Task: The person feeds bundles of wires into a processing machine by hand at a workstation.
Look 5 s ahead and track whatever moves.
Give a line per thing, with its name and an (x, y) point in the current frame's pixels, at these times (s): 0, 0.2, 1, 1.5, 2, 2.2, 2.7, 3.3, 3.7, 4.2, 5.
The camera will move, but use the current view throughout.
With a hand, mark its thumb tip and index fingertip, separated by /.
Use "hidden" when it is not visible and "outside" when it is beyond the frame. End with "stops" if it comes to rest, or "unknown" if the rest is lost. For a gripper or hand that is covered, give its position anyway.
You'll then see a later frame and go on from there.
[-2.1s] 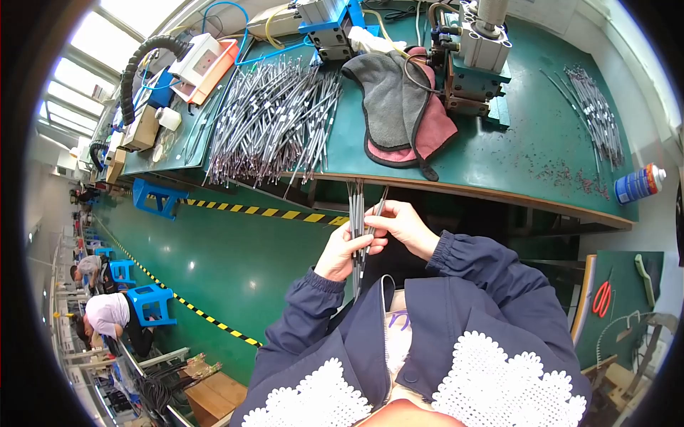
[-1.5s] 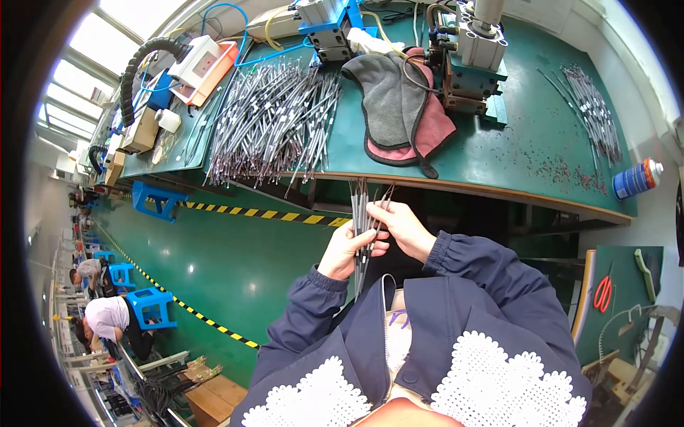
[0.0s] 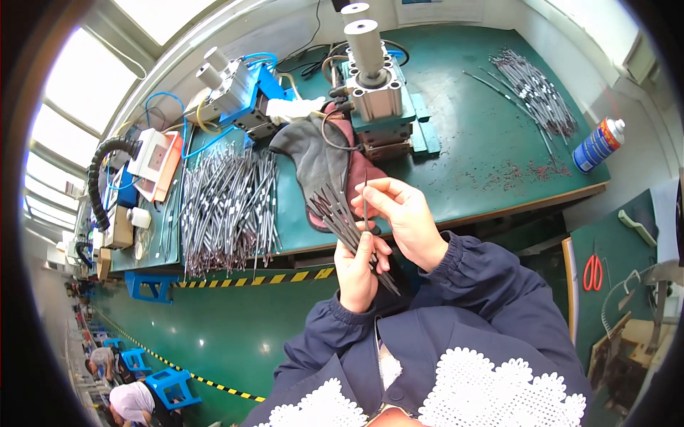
bundle of grey wires: (357, 241) (367, 238) (372, 244) (378, 242) (379, 248) (386, 244) (382, 235) (376, 222) stops
left hand: (365, 234)/(369, 223) (382, 232)/(382, 223) (392, 237)/(395, 231) (397, 237)/(398, 225) (400, 242)/(405, 233) (400, 237)/(406, 230) (392, 221)/(395, 214) (383, 210)/(388, 201) stops
right hand: (370, 191)/(363, 192) (381, 184)/(375, 186) (378, 197)/(374, 200) (396, 195)/(390, 191) (401, 201)/(392, 199) (412, 182)/(408, 159) (388, 185)/(382, 190) (384, 159)/(381, 169) stops

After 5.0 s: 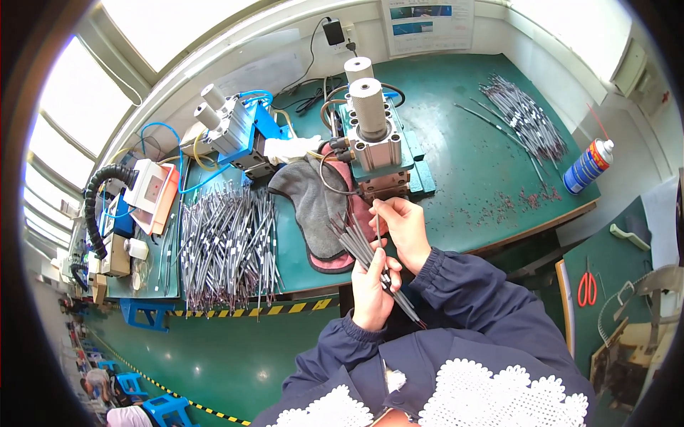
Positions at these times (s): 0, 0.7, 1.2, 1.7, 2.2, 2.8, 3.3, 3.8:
right hand: (378, 202)/(375, 213) (377, 199)/(374, 210) (375, 199)/(373, 210) (379, 206)/(377, 217) (376, 216)/(372, 213) (384, 209)/(379, 217) (377, 200)/(374, 209) (378, 199)/(375, 208)

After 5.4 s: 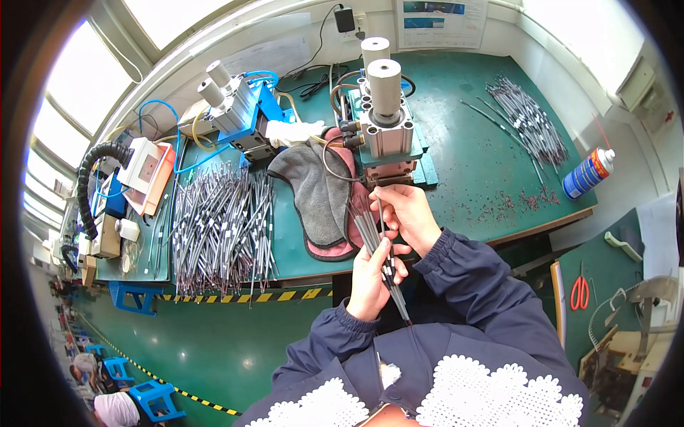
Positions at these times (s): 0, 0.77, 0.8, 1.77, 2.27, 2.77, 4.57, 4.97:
right hand: (379, 190)/(376, 199) (389, 195)/(386, 202) (393, 195)/(389, 202) (380, 196)/(375, 200) (381, 192)/(376, 197) (381, 190)/(376, 197) (383, 190)/(378, 197) (396, 194)/(399, 194)

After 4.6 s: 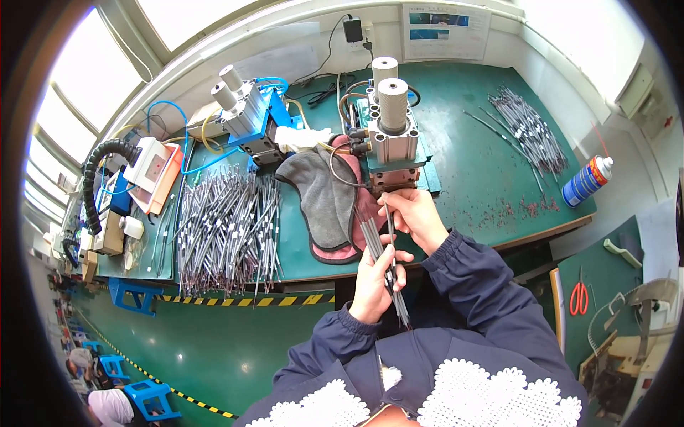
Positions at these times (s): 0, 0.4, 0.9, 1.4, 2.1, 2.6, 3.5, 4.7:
left hand: (389, 248)/(391, 238) (395, 252)/(395, 239) (397, 252)/(403, 246) (390, 245)/(399, 240) stops
right hand: (387, 196)/(383, 203) (400, 200)/(403, 200) (386, 217)/(383, 218) (387, 200)/(382, 205) (387, 198)/(386, 205) (386, 198)/(385, 205) (385, 197)/(384, 204) (394, 207)/(398, 203)

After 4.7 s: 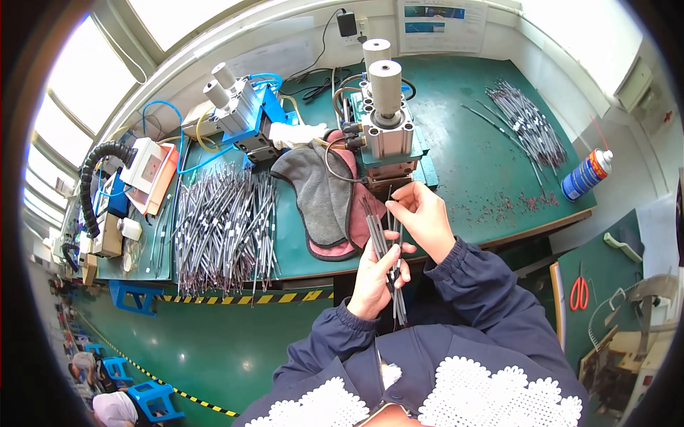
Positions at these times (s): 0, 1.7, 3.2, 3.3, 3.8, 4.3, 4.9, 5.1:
right hand: (391, 203)/(396, 199) (385, 195)/(380, 199) (384, 194)/(380, 199) (384, 194)/(380, 199) (385, 195)/(381, 202) (393, 199)/(396, 196) (383, 213)/(385, 215) (386, 206)/(386, 208)

